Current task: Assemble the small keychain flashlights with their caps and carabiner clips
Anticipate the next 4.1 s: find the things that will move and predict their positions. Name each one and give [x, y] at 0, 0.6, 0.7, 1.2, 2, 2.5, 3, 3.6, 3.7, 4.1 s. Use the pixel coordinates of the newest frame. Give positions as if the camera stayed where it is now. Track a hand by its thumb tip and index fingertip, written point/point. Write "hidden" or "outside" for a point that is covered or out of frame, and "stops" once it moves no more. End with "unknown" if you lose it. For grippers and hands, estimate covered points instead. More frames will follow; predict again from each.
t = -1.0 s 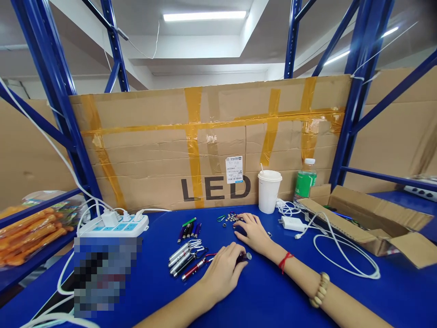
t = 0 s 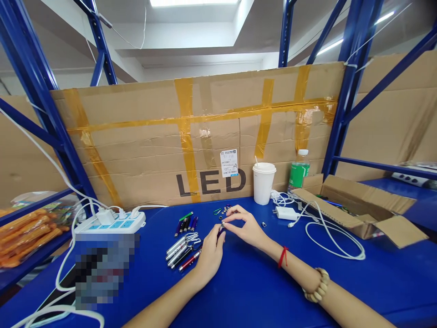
purple flashlight body: [221, 231] [221, 233] [220, 232] [223, 237] [229, 246] [223, 236] [223, 237] [221, 237] [222, 237] [224, 240]
left hand: [224, 231]/[228, 231] [224, 231]/[228, 231] [223, 231]/[227, 232] [228, 234]/[226, 242] [235, 242]/[232, 250] [225, 232]/[229, 238] [228, 233]/[231, 238] [225, 233]/[227, 243] [225, 233]/[226, 243] [227, 236]/[229, 241]
right hand: [224, 222]/[223, 222] [224, 226]/[224, 228] [224, 227]/[224, 229] [238, 215]/[233, 212] [231, 222]/[227, 219] [228, 229]/[226, 225] [225, 234]/[226, 232] [225, 224]/[224, 226] [225, 226]/[224, 228] [228, 221]/[228, 231]

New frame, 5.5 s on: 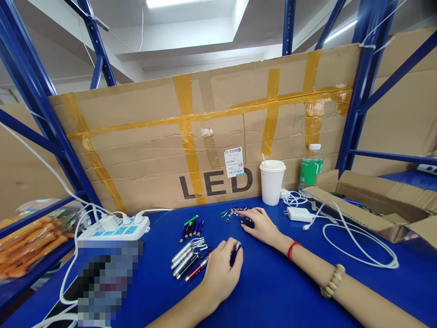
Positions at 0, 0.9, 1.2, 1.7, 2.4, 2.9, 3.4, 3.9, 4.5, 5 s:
purple flashlight body: [234, 254] [232, 248] [230, 244] [230, 247] [233, 249] [233, 248] [231, 244] [232, 242] [232, 242] [237, 248]
small silver metal ring: hidden hidden hidden hidden hidden hidden [238, 224] [235, 229] [235, 236] [240, 243]
button battery: hidden [242, 227] [233, 232] hidden hidden hidden hidden hidden hidden hidden
left hand: [238, 247]/[238, 254] [239, 243]/[238, 251] [235, 240]/[236, 251] [236, 240]/[238, 248] [238, 242]/[241, 250] [238, 243]/[239, 252] [235, 241]/[239, 245] [235, 241]/[239, 241] [232, 241]/[238, 243] [235, 246]/[244, 249]
right hand: [243, 224]/[236, 214] [241, 227]/[242, 228] [234, 231]/[233, 232] [245, 214]/[240, 214] [244, 230]/[243, 230] [240, 238]/[238, 236] [236, 225]/[238, 226] [234, 230]/[232, 229] [237, 239]/[233, 235] [239, 249]/[244, 247]

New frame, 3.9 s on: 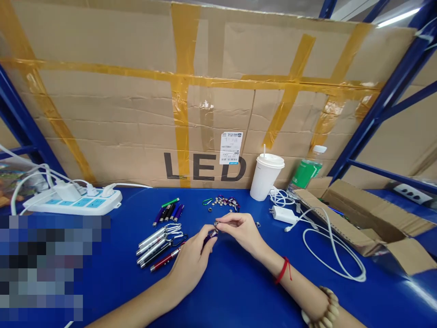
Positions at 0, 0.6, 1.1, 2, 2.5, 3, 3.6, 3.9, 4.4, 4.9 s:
purple flashlight body: [210, 237] [210, 237] [214, 244] [207, 237] [201, 236] [203, 240] [206, 242] [206, 238] [205, 235] [209, 237]
small silver metal ring: [216, 224] [215, 233] [219, 240] [215, 231] [227, 240] [222, 240] [216, 234] [217, 230] [218, 222] [216, 233]
left hand: [214, 237]/[218, 236] [210, 237]/[217, 238] [213, 242]/[221, 246] [211, 235]/[219, 231] [208, 232]/[212, 229] [211, 235]/[215, 231] [213, 239]/[220, 233] [213, 236]/[219, 231] [209, 233]/[216, 231] [212, 238]/[220, 231]
right hand: [216, 225]/[213, 222] [216, 236]/[213, 231] [217, 248]/[223, 246] [215, 231]/[215, 234] [223, 232]/[221, 223] [221, 244]/[217, 242] [216, 236]/[213, 232] [214, 234]/[213, 225] [218, 224]/[212, 218] [214, 236]/[213, 231]

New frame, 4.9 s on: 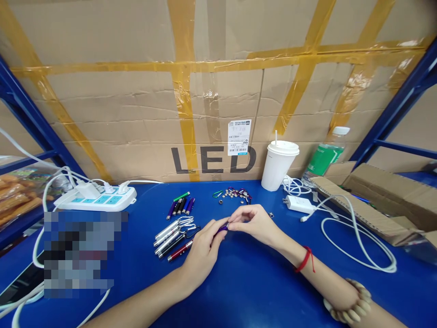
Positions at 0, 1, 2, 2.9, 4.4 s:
small silver metal ring: [228, 224] [231, 234] [230, 227] [232, 233] [231, 230]
left hand: [224, 229]/[233, 222] [226, 235]/[228, 242] [226, 230]/[233, 224] [230, 233]/[233, 239] [228, 232]/[228, 234]
right hand: [227, 228]/[226, 223] [229, 240]/[236, 237] [227, 228]/[236, 229] [233, 235]/[237, 236] [231, 234]/[238, 233]

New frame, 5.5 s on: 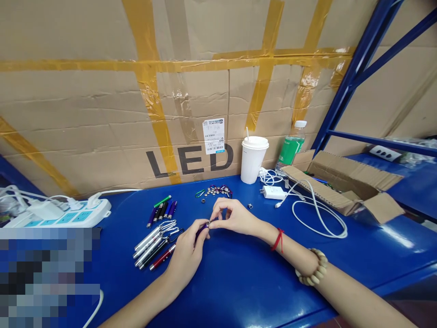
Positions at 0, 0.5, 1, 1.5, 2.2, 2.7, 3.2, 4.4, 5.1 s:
purple flashlight body: [201, 230] [201, 230] [202, 230] [202, 230] [202, 230] [202, 231] [200, 233] [195, 234] [189, 231]
small silver metal ring: [208, 224] [208, 223] [209, 223] [209, 223] [209, 223] [209, 223] [206, 224] [196, 228] [188, 222]
purple cap with carabiner clip: hidden hidden hidden hidden [224, 193] [221, 203] [217, 206] [212, 231] [205, 233]
left hand: [207, 227]/[211, 226] [208, 226]/[210, 222] [209, 227]/[211, 225] [210, 228]/[211, 225] [209, 228]/[210, 224] [210, 227]/[210, 224] [209, 227]/[207, 224] [207, 228]/[201, 232] [198, 221]/[193, 229]
right hand: [207, 227]/[212, 222] [214, 217]/[213, 202] [221, 206]/[226, 193] [221, 205]/[226, 194] [225, 196]/[221, 194] [225, 205]/[221, 204] [224, 211]/[220, 211] [204, 227]/[216, 239] [206, 236]/[205, 234]

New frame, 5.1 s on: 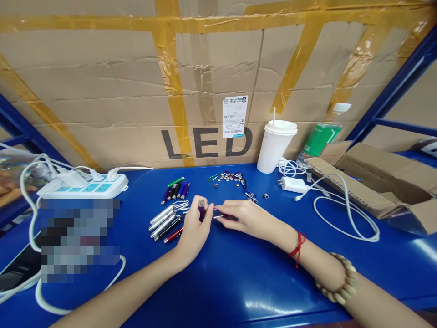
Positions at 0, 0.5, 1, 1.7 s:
purple flashlight body: [202, 212] [204, 213] [214, 210] [209, 204]
small silver metal ring: [202, 204] [205, 205] [217, 207] hidden
purple cap with carabiner clip: [218, 216] [219, 203] [217, 198] [214, 198]
left hand: [213, 204]/[207, 211] [213, 205]/[210, 210] [218, 210]/[219, 221] [213, 204]/[217, 201]
right hand: [219, 220]/[217, 217] [222, 205]/[219, 205] [225, 205]/[215, 196] [221, 205]/[210, 198]

